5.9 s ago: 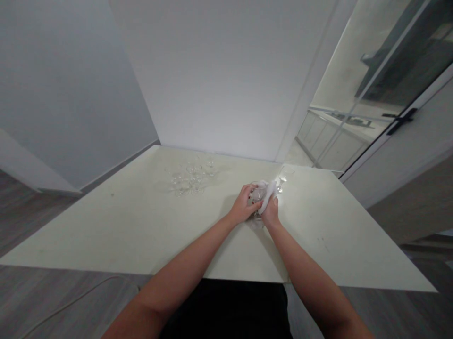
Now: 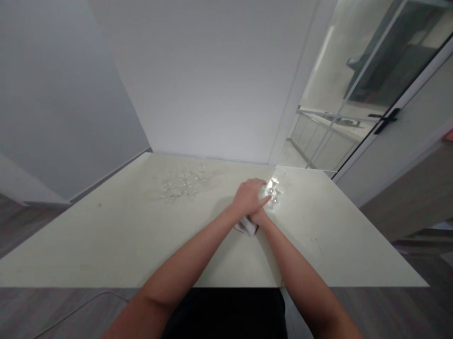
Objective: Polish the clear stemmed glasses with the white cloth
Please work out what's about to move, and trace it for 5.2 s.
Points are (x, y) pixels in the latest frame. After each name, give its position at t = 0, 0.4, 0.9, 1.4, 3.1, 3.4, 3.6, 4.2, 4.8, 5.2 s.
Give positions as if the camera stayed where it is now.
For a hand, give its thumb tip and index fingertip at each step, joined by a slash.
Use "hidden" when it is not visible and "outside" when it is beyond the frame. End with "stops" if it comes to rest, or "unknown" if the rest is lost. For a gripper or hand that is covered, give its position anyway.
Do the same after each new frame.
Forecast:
white cloth: (246, 226) (242, 212) (245, 201) (251, 194) hidden (246, 218) (247, 217) (250, 216) stops
clear stemmed glass: (202, 172) (201, 173) (224, 163) (244, 212) (239, 200) (240, 210) (241, 208) (245, 210) stops
left hand: (266, 188)/(261, 180) (210, 172)/(198, 157) (230, 167)/(222, 155) (249, 205)/(249, 197) (252, 199)/(248, 193) (246, 204)/(248, 193) (243, 212)/(244, 197) (250, 213)/(248, 211) (249, 213)/(248, 205) (250, 207)/(249, 210)
right hand: (239, 210)/(243, 209) (245, 196)/(245, 207) (261, 189)/(251, 187) (261, 189)/(250, 186) unknown

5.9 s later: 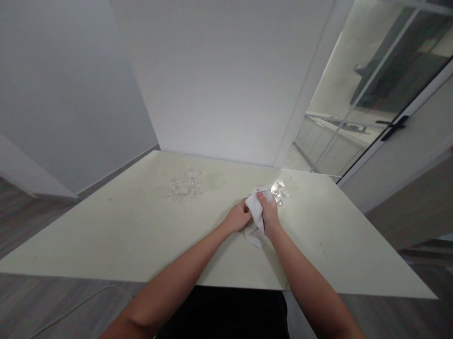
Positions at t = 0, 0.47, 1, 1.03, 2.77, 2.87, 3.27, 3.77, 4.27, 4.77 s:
clear stemmed glass: (252, 210) (251, 210) (252, 215) (252, 215) (243, 204) stops
left hand: (256, 210)/(254, 208) (255, 208)/(255, 212) (256, 205)/(247, 220) (256, 206)/(248, 220) (240, 207)/(243, 198) (242, 207)/(244, 199) (240, 207)/(245, 201) (244, 208)/(244, 201) (243, 207)/(244, 198) (245, 207)/(245, 197)

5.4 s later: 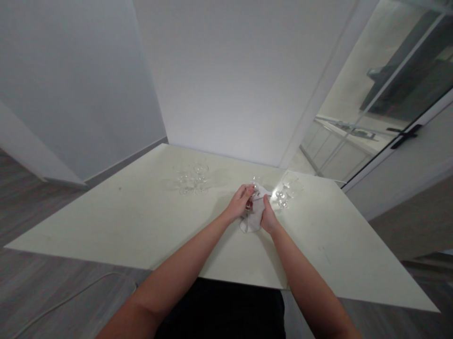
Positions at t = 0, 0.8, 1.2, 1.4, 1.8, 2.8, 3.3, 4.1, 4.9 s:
white cloth: (256, 209) (256, 213) (259, 212) (261, 207) (250, 220) (255, 233) (252, 217) (253, 222) (255, 222)
left hand: (253, 188)/(254, 189) (252, 188)/(258, 193) (249, 187)/(256, 187) (249, 186)/(255, 185) (256, 193)/(250, 184) (259, 199)/(260, 195) (259, 194)/(252, 188) (263, 211)/(256, 190) (261, 206)/(252, 186)
right hand: (265, 193)/(249, 193) (256, 202)/(255, 202) (267, 194)/(253, 198) (268, 195)/(252, 192) (248, 210)/(244, 208) (249, 211)/(247, 211) (248, 209)/(244, 200) (250, 207)/(247, 201) (251, 206)/(250, 198)

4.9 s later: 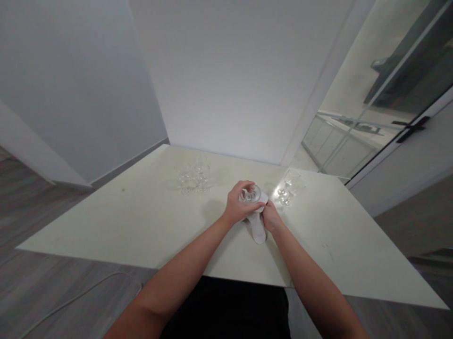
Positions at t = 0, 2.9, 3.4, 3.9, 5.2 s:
white cloth: (257, 220) hidden hidden (242, 226) (266, 208)
clear stemmed glass: (248, 196) (287, 217) (289, 215) stops
clear stemmed glass: hidden (205, 171) (205, 171) (205, 171) (256, 203)
left hand: (263, 205)/(254, 184) (304, 242)/(293, 225) unknown

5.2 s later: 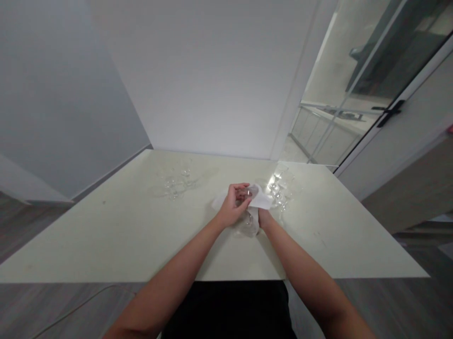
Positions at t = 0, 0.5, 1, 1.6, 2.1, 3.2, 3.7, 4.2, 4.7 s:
left hand: (248, 199)/(245, 187) (246, 207)/(245, 189) (252, 203)/(252, 205) (250, 204)/(248, 207) (251, 206)/(248, 205) (254, 203)/(249, 208) (252, 203)/(252, 214) (248, 196)/(249, 209) (243, 198)/(239, 196)
right hand: (248, 196)/(245, 196) (254, 194)/(255, 191) stops

